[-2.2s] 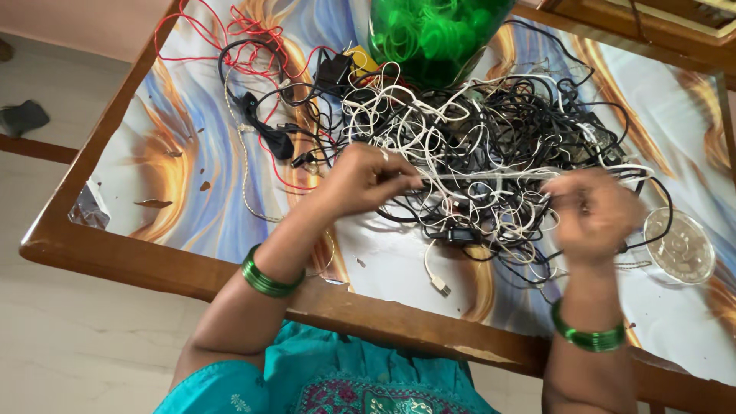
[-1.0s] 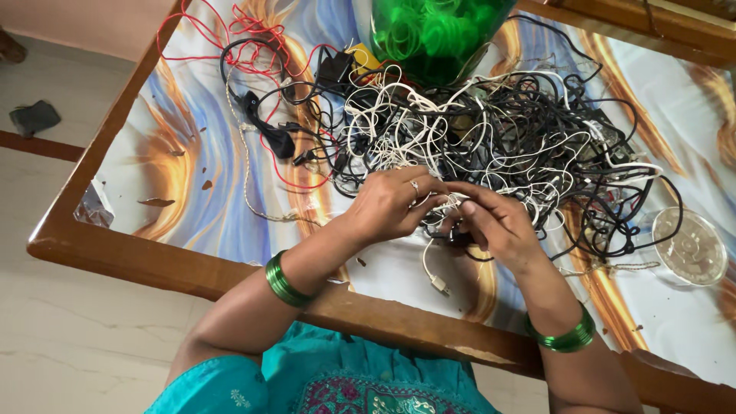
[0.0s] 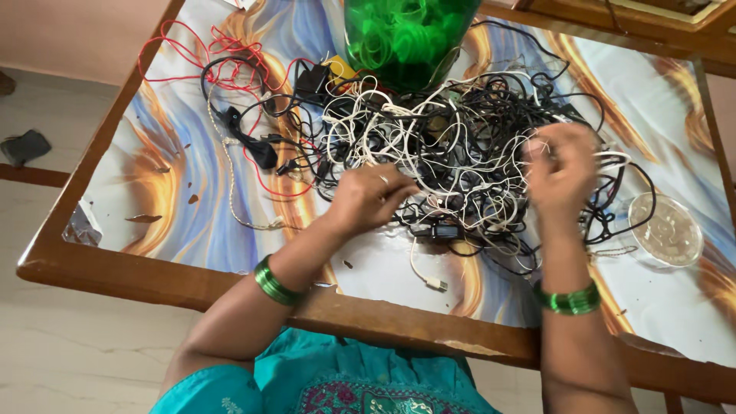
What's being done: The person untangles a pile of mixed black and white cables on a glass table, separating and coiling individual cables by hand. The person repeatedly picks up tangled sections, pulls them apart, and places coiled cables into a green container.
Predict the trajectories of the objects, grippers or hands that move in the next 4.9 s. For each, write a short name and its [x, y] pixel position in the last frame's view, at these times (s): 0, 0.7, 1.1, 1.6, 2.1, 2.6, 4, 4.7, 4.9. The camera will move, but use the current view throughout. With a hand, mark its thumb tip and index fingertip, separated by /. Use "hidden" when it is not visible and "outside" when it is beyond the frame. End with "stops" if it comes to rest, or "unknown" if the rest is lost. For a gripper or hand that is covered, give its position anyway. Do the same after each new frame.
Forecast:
thin white earphone cable: [477, 184] [482, 164] [522, 139] [463, 187] [485, 164] [457, 193] [424, 205] [428, 208] [423, 198]
left hand: [414, 188]/[409, 185] [402, 177]/[396, 175] [373, 147]/[364, 149] [420, 204]/[415, 194] [394, 176]/[385, 176] [420, 196]/[414, 198] [388, 158]/[399, 170] [410, 196]/[417, 221] [402, 172]/[414, 188]
right hand: [534, 152]/[546, 149] [549, 155]/[553, 160] [675, 147]/[663, 151] [479, 183]/[490, 178] [567, 158]/[567, 157] [455, 203]/[461, 165] [420, 238]/[415, 234] [442, 204]/[437, 196] [422, 229]/[416, 218]

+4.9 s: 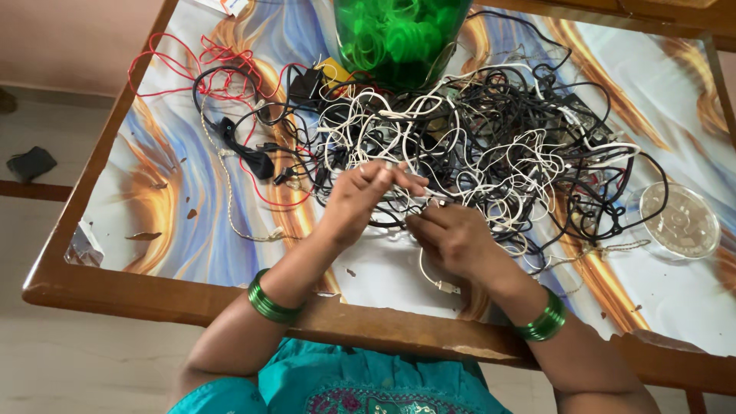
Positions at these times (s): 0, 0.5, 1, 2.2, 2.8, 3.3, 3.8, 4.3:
thin white earphone cable: [416, 200] [438, 201] [435, 206] [418, 166] [416, 119] [396, 173] [414, 201] [414, 186]
left hand: [392, 175]/[405, 190] [411, 215]/[396, 218] [405, 235]/[403, 261] [365, 156]/[358, 158] [303, 120]/[299, 125] [381, 170]/[374, 175] [409, 203]/[398, 206] [398, 186]/[385, 192]
right hand: [417, 231]/[411, 220] [468, 186]/[458, 187] [457, 178]/[457, 180] [485, 176]/[482, 176] [608, 122]/[607, 121] [426, 207]/[430, 174] [408, 223]/[408, 187] [431, 196]/[436, 174]

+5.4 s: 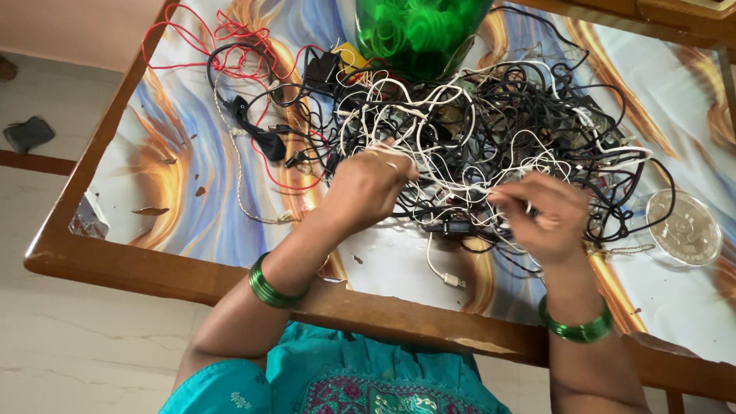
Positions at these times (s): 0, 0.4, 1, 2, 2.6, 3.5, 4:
thin white earphone cable: [446, 185] [443, 212] [425, 180] [397, 188] [464, 211] [451, 196] [413, 185]
left hand: [406, 176]/[411, 177] [426, 224]/[422, 249] [405, 169]/[412, 172] [387, 146]/[398, 158] [437, 232]/[434, 252] [439, 211]/[433, 214] [407, 157]/[422, 174]
right hand: [489, 192]/[496, 185] [457, 186]/[453, 188] [458, 215]/[454, 208] [419, 232]/[415, 229] [497, 174]/[494, 169] [478, 188]/[475, 184] [422, 224]/[418, 218]

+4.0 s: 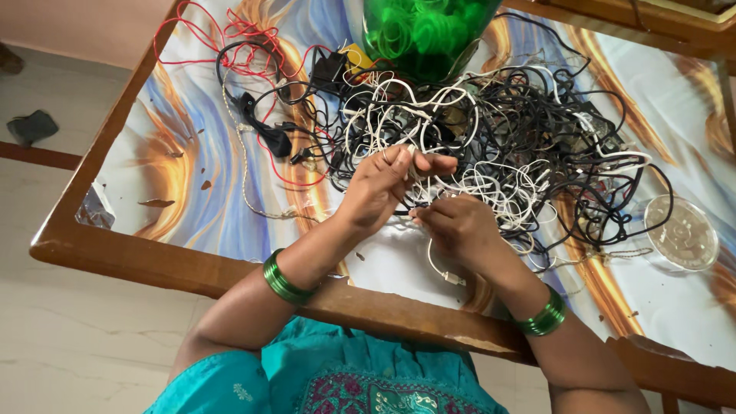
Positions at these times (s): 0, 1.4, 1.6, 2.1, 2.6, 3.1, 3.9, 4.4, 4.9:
thin white earphone cable: [414, 182] [333, 103] [372, 132] [421, 175] [416, 181] [437, 190] [412, 173] [448, 201] [405, 163]
left hand: [409, 154]/[424, 171] [316, 102]/[312, 111] [368, 143]/[375, 141] [411, 180]/[408, 179] [395, 162]/[410, 180] [428, 199]/[418, 198] [403, 157]/[422, 163] [435, 225]/[408, 222] [396, 149]/[418, 139]
right hand: [423, 221]/[419, 214] [567, 167]/[577, 149] [540, 172]/[542, 140] [451, 203]/[442, 201] [424, 218]/[416, 209] [464, 197]/[461, 192] [432, 217]/[425, 213] [481, 190]/[477, 185] [429, 213]/[425, 208]

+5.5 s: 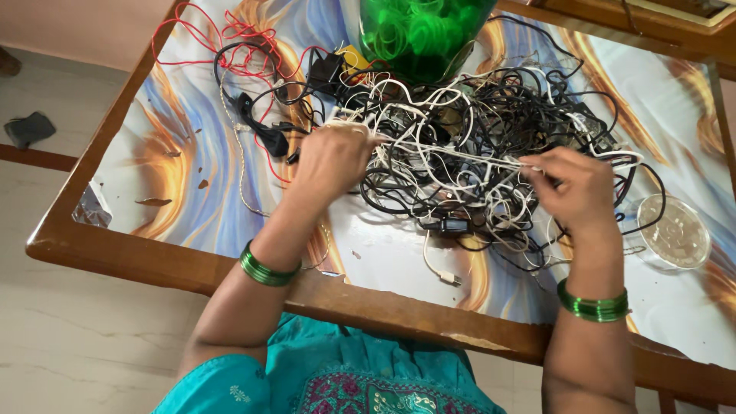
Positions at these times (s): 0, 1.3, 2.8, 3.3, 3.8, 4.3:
thin white earphone cable: [414, 145] [426, 181] [435, 192] [400, 152] [429, 186] [395, 142]
left hand: [380, 139]/[356, 150] [422, 188]/[415, 194] [427, 208]/[409, 211] [397, 178]/[427, 123] [423, 195]/[401, 201] [375, 133]/[419, 130]
right hand: [524, 169]/[524, 161] [442, 238]/[444, 164] [471, 186]/[471, 182] [422, 216]/[414, 208] [480, 183]/[475, 180] [423, 214]/[416, 209]

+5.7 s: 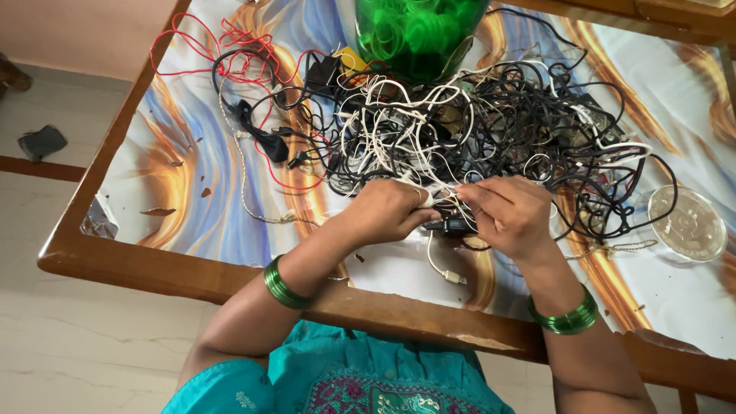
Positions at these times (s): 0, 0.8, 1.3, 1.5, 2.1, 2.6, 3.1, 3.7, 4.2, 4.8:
thin white earphone cable: [430, 194] [433, 203] [434, 197] [435, 201] [430, 206] [443, 187] [445, 190] [447, 200] [450, 185] [445, 197]
left hand: [438, 218]/[417, 213] [431, 197]/[422, 227] [432, 196]/[421, 222] [434, 201]/[424, 223] [451, 216]/[436, 207] [440, 195]/[443, 173] [442, 202]/[447, 208] [438, 208]/[432, 208] [438, 190]/[445, 190] [435, 199]/[441, 193]
right hand: [469, 193]/[459, 188] [442, 215]/[437, 191] [438, 213]/[435, 199] [441, 212]/[439, 203] [453, 215]/[448, 201] [453, 195]/[452, 186] [452, 198]/[448, 193] [471, 206]/[462, 198] [468, 182]/[465, 173] [453, 209]/[447, 202]

